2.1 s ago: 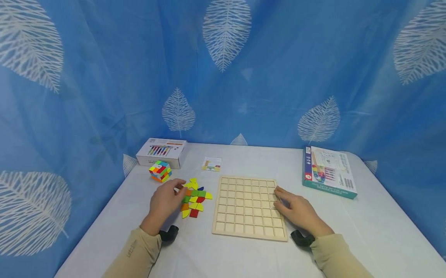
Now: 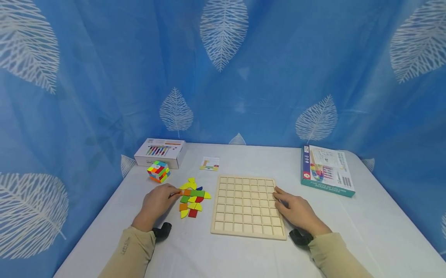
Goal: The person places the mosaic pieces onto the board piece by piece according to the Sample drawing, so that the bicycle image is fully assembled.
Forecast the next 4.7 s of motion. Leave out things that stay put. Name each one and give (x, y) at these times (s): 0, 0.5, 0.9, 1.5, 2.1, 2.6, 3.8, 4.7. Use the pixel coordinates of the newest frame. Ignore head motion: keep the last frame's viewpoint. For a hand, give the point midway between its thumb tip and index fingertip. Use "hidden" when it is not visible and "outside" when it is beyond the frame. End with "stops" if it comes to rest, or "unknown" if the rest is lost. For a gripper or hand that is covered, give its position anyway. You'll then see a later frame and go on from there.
orange square tile: (181, 193) (198, 195) (212, 196) (233, 194) stops
left hand: (181, 197) (189, 192) (212, 199) (235, 196) (231, 198) stops

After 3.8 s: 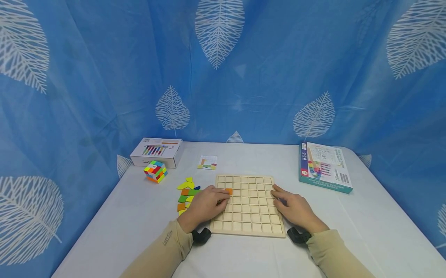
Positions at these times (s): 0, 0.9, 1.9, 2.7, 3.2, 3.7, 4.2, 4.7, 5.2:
yellow quarter-circle tile: (181, 187) (181, 187) (181, 187) (183, 185) (184, 185) (185, 186) (189, 182) (209, 185) (230, 192)
left hand: (231, 200) (230, 199) (182, 185) (184, 185) (184, 187) (185, 186) (188, 182) (208, 185) (230, 192)

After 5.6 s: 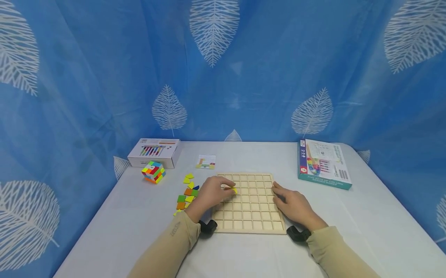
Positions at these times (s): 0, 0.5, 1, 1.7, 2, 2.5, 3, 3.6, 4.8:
orange square tile: (188, 192) (188, 192) (188, 192) (188, 192) (188, 192) (188, 192) (188, 192) (188, 192) (204, 188)
left hand: (237, 189) (237, 191) (238, 192) (237, 192) (239, 196) (231, 186) (204, 179) (189, 192) (204, 191)

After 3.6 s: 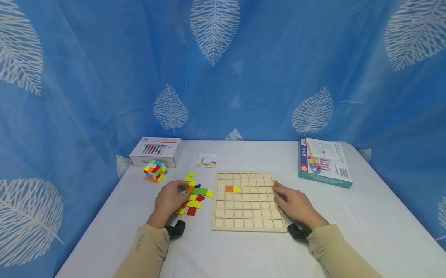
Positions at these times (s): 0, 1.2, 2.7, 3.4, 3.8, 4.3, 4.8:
orange square tile: (190, 190) (205, 186) (230, 199) stops
left hand: (190, 190) (205, 189) (230, 202) (230, 204) (227, 203) (185, 205) (184, 200)

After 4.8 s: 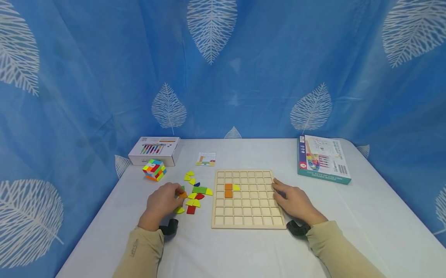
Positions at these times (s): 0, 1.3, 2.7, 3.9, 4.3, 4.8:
orange square tile: (183, 196) (185, 193) (185, 192) (224, 203) (229, 205) (229, 203)
left hand: (184, 199) (185, 197) (186, 195) (225, 205) (229, 207) (230, 206)

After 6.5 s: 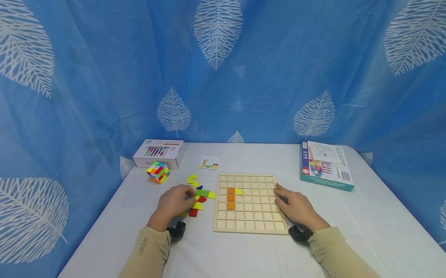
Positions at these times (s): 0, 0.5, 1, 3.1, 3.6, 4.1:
yellow quarter-circle tile: (196, 198) (196, 197) (194, 196) (222, 213) stops
left hand: (196, 201) (197, 201) (196, 200) (223, 217) stops

